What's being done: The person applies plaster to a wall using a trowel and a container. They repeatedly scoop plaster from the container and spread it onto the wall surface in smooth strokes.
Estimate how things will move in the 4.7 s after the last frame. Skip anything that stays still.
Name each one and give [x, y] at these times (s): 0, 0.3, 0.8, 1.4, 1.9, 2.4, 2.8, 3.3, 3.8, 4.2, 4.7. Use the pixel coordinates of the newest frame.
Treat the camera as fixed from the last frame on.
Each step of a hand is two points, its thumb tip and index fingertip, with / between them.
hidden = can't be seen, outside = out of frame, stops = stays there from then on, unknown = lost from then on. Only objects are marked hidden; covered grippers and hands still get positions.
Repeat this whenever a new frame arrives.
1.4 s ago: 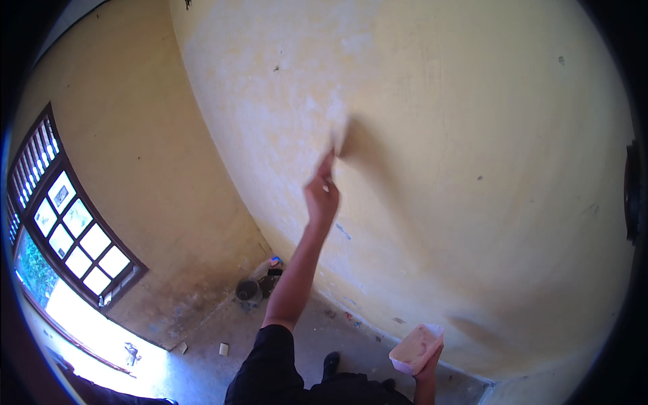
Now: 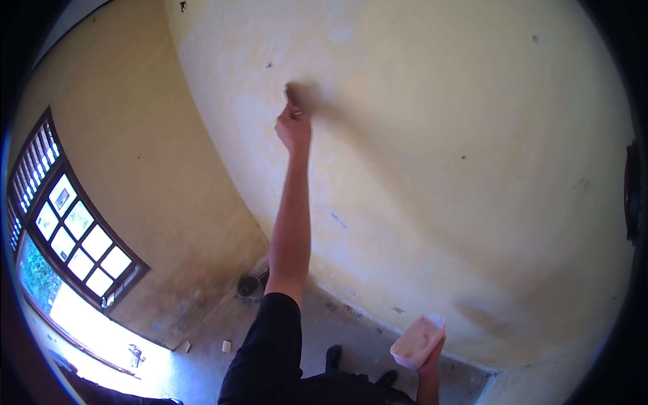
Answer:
red plastic putty scraper: [291, 99] [383, 125] [395, 161] [338, 70] [352, 159] [310, 138] [334, 235] [305, 276] [313, 285] [317, 282] [320, 288]
pink rectangular plaster container: [418, 341] [415, 338] [418, 338] [422, 338] [412, 317] [399, 305] [368, 291] [335, 291] [329, 286] [337, 292] [345, 301]
left hand: [295, 111]/[294, 106] [365, 149]/[371, 128] [383, 187]/[393, 161] [344, 90]/[340, 76] [353, 179]/[353, 157] [317, 153]/[315, 145] [328, 238]/[328, 238] [305, 277]/[309, 272] [307, 287]/[311, 283] [305, 285]/[306, 283] [312, 288]/[311, 289]

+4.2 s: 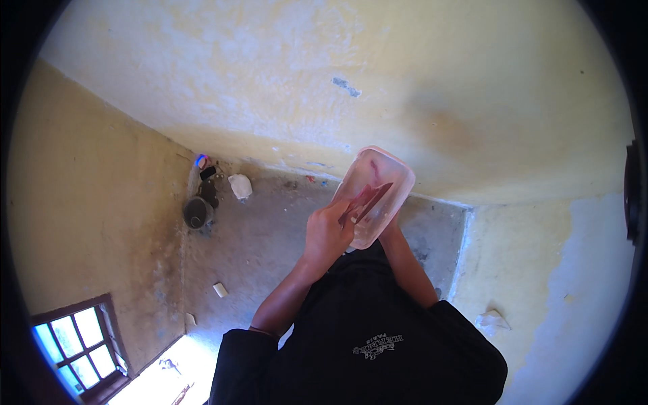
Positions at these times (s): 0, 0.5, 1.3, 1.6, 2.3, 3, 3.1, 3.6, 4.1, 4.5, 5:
red plastic putty scraper: [367, 202] [373, 207] [363, 205] [358, 204] [355, 176] outside outside outside [385, 7] [418, 16] outside
pink rectangular plaster container: [374, 195] [378, 199] [369, 196] [373, 197] [411, 215] [451, 203] [452, 205] [453, 203] [463, 204] [460, 209] [454, 207]
left hand: [349, 215]/[349, 211] [361, 214]/[357, 215] [353, 204]/[358, 203] [346, 199]/[352, 199] [335, 178]/[343, 162] outside [450, 1]/outside outside [383, 64]/[383, 28] [414, 62]/[419, 16] outside
right hand: [405, 182]/[369, 165] [391, 183]/[370, 171] [405, 171]/[368, 166] [405, 173]/[374, 169] [446, 199]/[423, 184] [478, 190]/[461, 173] [478, 189]/[462, 174] [481, 191]/[455, 173] [491, 194]/[467, 175] [482, 206]/[464, 180] [479, 197]/[455, 178]

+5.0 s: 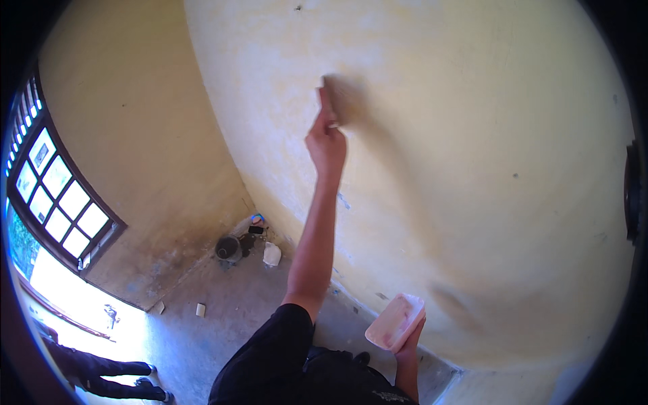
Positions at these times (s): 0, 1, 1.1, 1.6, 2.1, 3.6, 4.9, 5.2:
red plastic putty scraper: [328, 101] [316, 135] [339, 112] [339, 132] [312, 128] [306, 162] [313, 181] [374, 118]
pink rectangular plaster container: [395, 322] [401, 330] [401, 329] [399, 325] [397, 325] [407, 325] [391, 292] [394, 304]
left hand: [329, 129]/[331, 111] [323, 144]/[323, 141] [348, 135]/[345, 115] [343, 159]/[337, 133] [317, 146]/[321, 142] [300, 165]/[301, 163] [313, 182]/[314, 187] [377, 139]/[376, 128]
right hand: [419, 320]/[411, 302] [435, 323]/[417, 311] [434, 322]/[416, 309] [429, 322]/[414, 308] [430, 319]/[412, 307] [434, 320]/[421, 305] [415, 272]/[391, 272] [418, 283]/[395, 283]

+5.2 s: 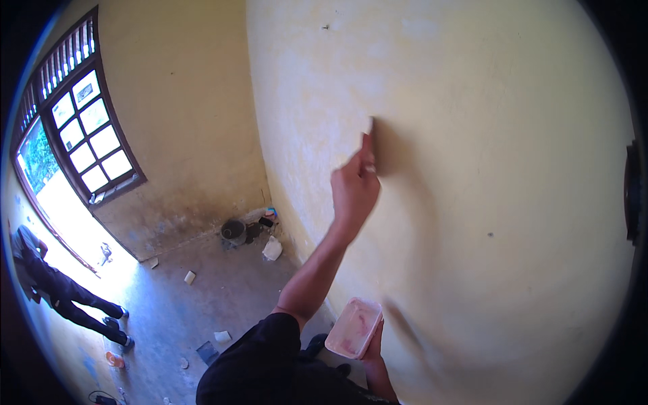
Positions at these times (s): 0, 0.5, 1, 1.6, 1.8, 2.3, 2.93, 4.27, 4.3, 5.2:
red plastic putty scraper: [369, 145] [379, 196] [328, 143] [386, 155] [360, 185] [356, 174] [341, 309] [223, 225] [221, 220] [249, 228]
pink rectangular plaster container: [353, 328] [357, 331] [359, 322] [357, 316] [359, 315] [361, 311] [355, 314] [239, 234] [239, 229] [256, 236]
left hand: [365, 165]/[369, 155] [377, 225]/[379, 195] [328, 148]/[331, 151] [378, 191]/[385, 154] [341, 211]/[351, 199] [351, 184]/[352, 184] [338, 316]/[334, 315] [215, 227]/[214, 226] [214, 222]/[213, 222] [245, 228]/[246, 229]
right hand: [384, 316]/[362, 309] [388, 321]/[367, 309] [387, 314]/[367, 304] [387, 306]/[365, 297] [388, 304]/[370, 295] [367, 306]/[377, 287] [374, 300]/[353, 291] [257, 226]/[242, 222] [256, 223]/[242, 218] [268, 239]/[264, 233]

